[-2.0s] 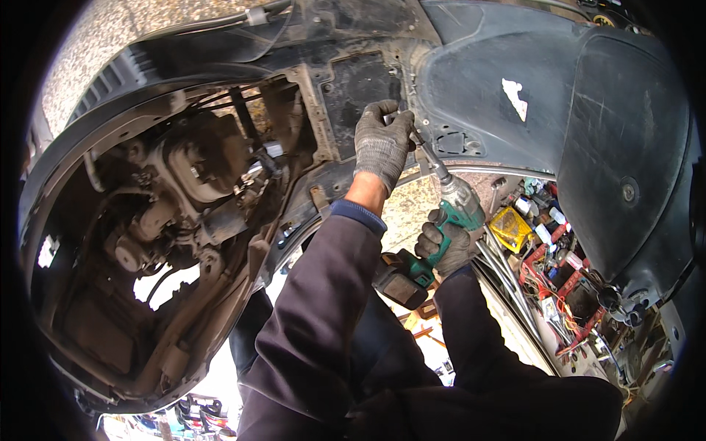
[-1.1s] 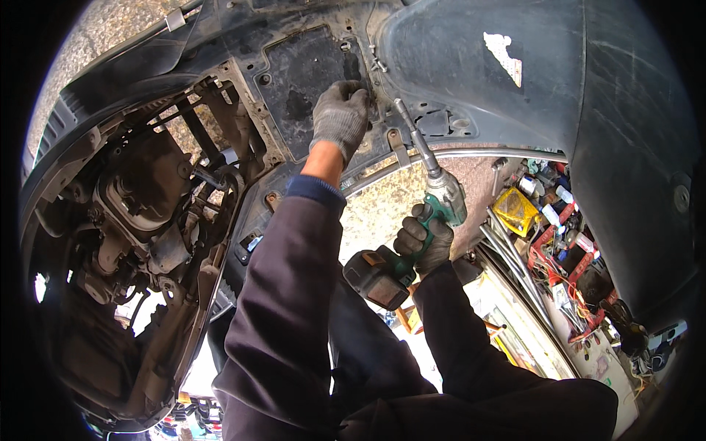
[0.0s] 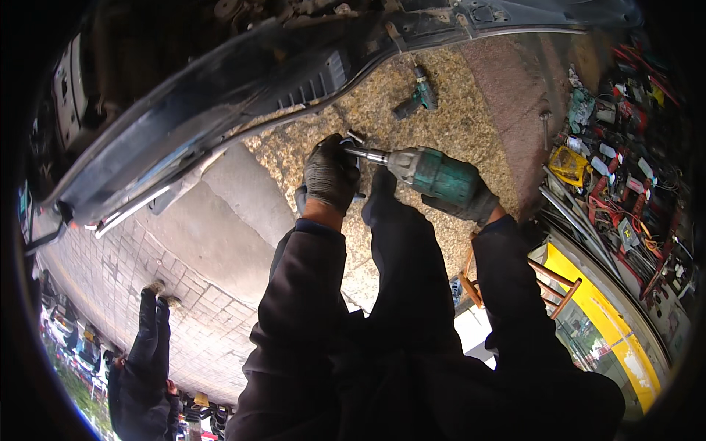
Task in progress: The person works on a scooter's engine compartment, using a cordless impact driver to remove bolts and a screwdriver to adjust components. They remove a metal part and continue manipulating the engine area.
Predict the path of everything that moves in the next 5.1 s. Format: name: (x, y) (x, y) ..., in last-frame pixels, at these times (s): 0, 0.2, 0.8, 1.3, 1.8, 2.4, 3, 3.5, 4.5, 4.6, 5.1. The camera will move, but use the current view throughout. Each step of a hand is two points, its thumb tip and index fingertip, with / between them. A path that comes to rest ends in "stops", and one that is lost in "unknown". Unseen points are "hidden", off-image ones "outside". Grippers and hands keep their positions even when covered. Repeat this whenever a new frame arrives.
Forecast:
green cordless impact wrench: (432, 179) (411, 192) (365, 153) (356, 145) (347, 136) (322, 126) (320, 130) (323, 129) stops
long chrome socket extension: (367, 154) (345, 171) (332, 109) (313, 87) (311, 84) (306, 82) hidden hidden hidden hidden hidden
left hand: (336, 137)/(340, 146) (326, 159)/(325, 163) (332, 105)/(332, 98) (333, 91)/(330, 81) (327, 82)/(326, 75) (303, 70)/(304, 67) (296, 69)/(296, 62) (300, 73)/(302, 68) (305, 70)/(293, 60) (306, 71)/(292, 58) (308, 74)/(298, 63)
right hand: (427, 202)/(420, 172) (396, 212)/(390, 187) (354, 158)/(353, 150) (337, 146)/(339, 141) (325, 139)/(327, 138) (300, 134)/(304, 122) (300, 137)/(303, 128) (303, 138)/(304, 132) (304, 139)/(311, 125) (307, 140)/(313, 123) (319, 138)/(318, 118)

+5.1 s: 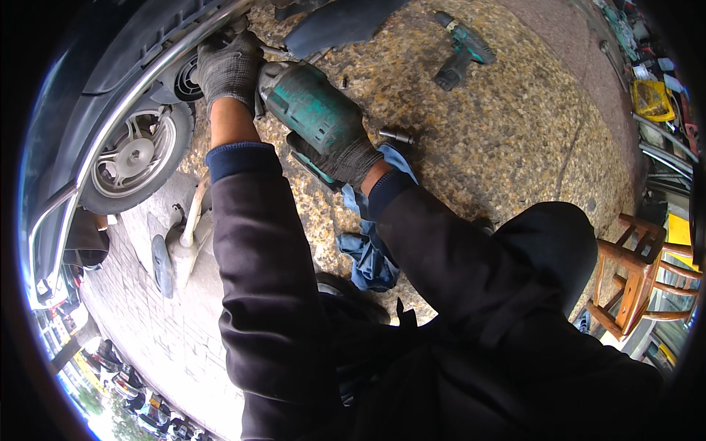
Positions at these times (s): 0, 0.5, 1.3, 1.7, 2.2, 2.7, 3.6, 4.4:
green cordless impact wrench: (309, 112) (308, 112) (368, 114) (408, 136) (417, 134) (418, 133) (353, 89) (341, 90)
long chrome socket extension: hidden hidden (287, 52) (333, 94) (354, 85) (350, 80) (256, 38) (269, 41)
left hand: (248, 34)/(236, 32) (248, 27)/(234, 31) (268, 42)/(270, 43) (293, 83)/(300, 86) (301, 91)/(304, 90) (263, 47)/(247, 46) (249, 25)/(265, 17) (239, 29)/(250, 23)
right hand: (300, 127)/(278, 85) (291, 122)/(273, 83) (343, 145)/(340, 119) (392, 157)/(381, 140) (400, 152)/(390, 138) (401, 148)/(394, 138) (322, 119)/(321, 102) (304, 119)/(305, 100)

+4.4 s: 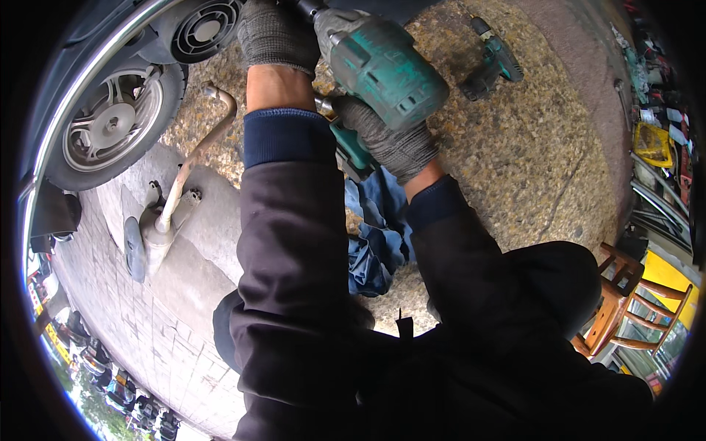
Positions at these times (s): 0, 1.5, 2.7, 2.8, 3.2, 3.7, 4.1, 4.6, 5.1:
green cordless impact wrench: (381, 83) (401, 136) (342, 84) (344, 70) (363, 55) (307, 78) (302, 81) (321, 66) (375, 68)
long chrome socket extension: (303, 6) (323, 72) hidden hidden outside (194, 18) (209, 2) outside outside
left hand: outside (308, 68)/(299, 67) outside outside outside outside outside outside outside
right hand: (330, 108)/(334, 86) (370, 161)/(372, 140) (382, 80)/(381, 71) (379, 75)/(379, 71) (372, 77)/(369, 68) (339, 80)/(339, 76) (346, 88)/(352, 70) (348, 76)/(346, 65) (371, 94)/(372, 71)

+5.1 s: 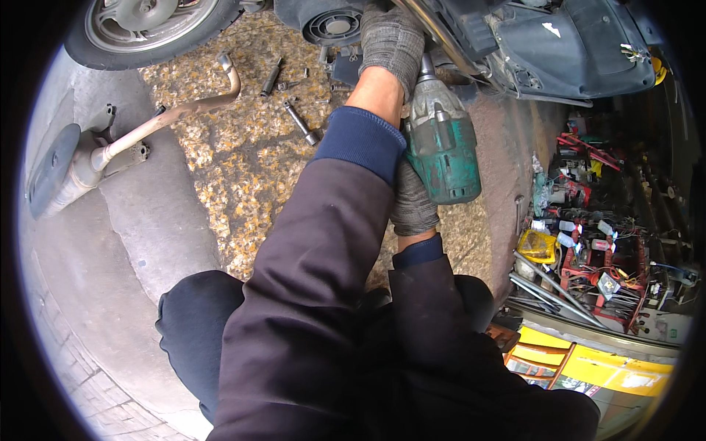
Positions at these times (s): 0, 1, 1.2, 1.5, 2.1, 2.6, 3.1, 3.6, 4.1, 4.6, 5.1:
green cordless impact wrench: (443, 146) (377, 203) (369, 207) (362, 212) (364, 221) stops
long chrome socket extension: (426, 61) (337, 154) (337, 157) (332, 155) (342, 158) stops
round gray engine fan cover: (331, 24) (331, 24) (331, 24) (331, 24) (324, 17) (316, 29) (276, 80) (277, 123) (253, 97) (187, 55) (157, 71)
left hand: (395, 13)/(393, 13) (323, 129)/(312, 128) (307, 125)/(303, 127) (317, 137)/(305, 145) (322, 32)/(309, 28) (310, 46)/(304, 51) (291, 114)/(281, 112) (276, 151)/(286, 140) (290, 122)/(280, 123) (217, 91)/(220, 83) (192, 80)/(202, 73)
right hand: (389, 151)/(390, 135) (360, 206)/(355, 201) (356, 211)/(350, 207) (356, 210)/(350, 210) (349, 80)/(365, 55) (308, 43)/(349, 35) (275, 119)/(321, 88) (278, 154)/(317, 125) (265, 127)/(304, 84) (192, 88)/(234, 36) (239, 99)/(260, 78)

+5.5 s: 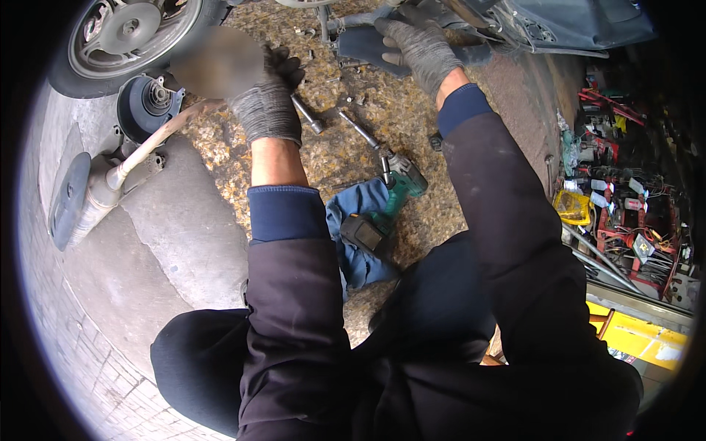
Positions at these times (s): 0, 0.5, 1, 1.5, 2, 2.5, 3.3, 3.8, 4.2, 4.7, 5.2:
green cordless impact wrench: (392, 196) (392, 196) (392, 196) (392, 196) (392, 196) (388, 200) (401, 186) (406, 185) (399, 186) (436, 185) (436, 185)
gray rubber hose with clamp: (370, 18) (370, 18) (361, 25) (360, 30) (342, 32) (353, 22) (413, 31) (413, 31) (413, 31) hidden hidden
left hand: (270, 46)/(268, 46) (345, 38)/(326, 24) (341, 43)/(324, 36) (345, 50)/(327, 43) (335, 51)/(319, 46) (343, 44)/(329, 37) (356, 49)/(342, 33) (344, 245)/(327, 231) (399, 167)/(383, 149) unknown
right hand: (372, 24)/(380, 17) (366, 29)/(360, 26) (365, 34)/(349, 33) outside (386, 44)/(391, 31) (413, 195)/(416, 190) (404, 195)/(395, 188) (404, 188)/(401, 176) (411, 190)/(410, 184) (470, 146)/(467, 139) (463, 145)/(464, 146)

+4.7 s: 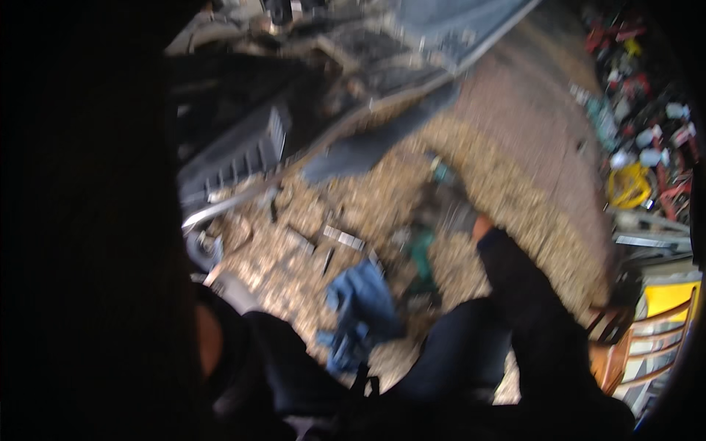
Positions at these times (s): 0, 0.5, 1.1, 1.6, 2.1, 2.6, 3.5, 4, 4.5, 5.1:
left hand: (311, 261)/(255, 100) (131, 160)/(107, 52) unknown
right hand: (414, 216)/(419, 206) (398, 222)/(408, 218) (407, 249)/(416, 243) (404, 319)/(418, 309) (233, 51)/(251, 58) (228, 69)/(235, 65) (175, 154)/(195, 154) (167, 157)/(184, 162) (157, 147)/(175, 153) (231, 74)/(242, 73)

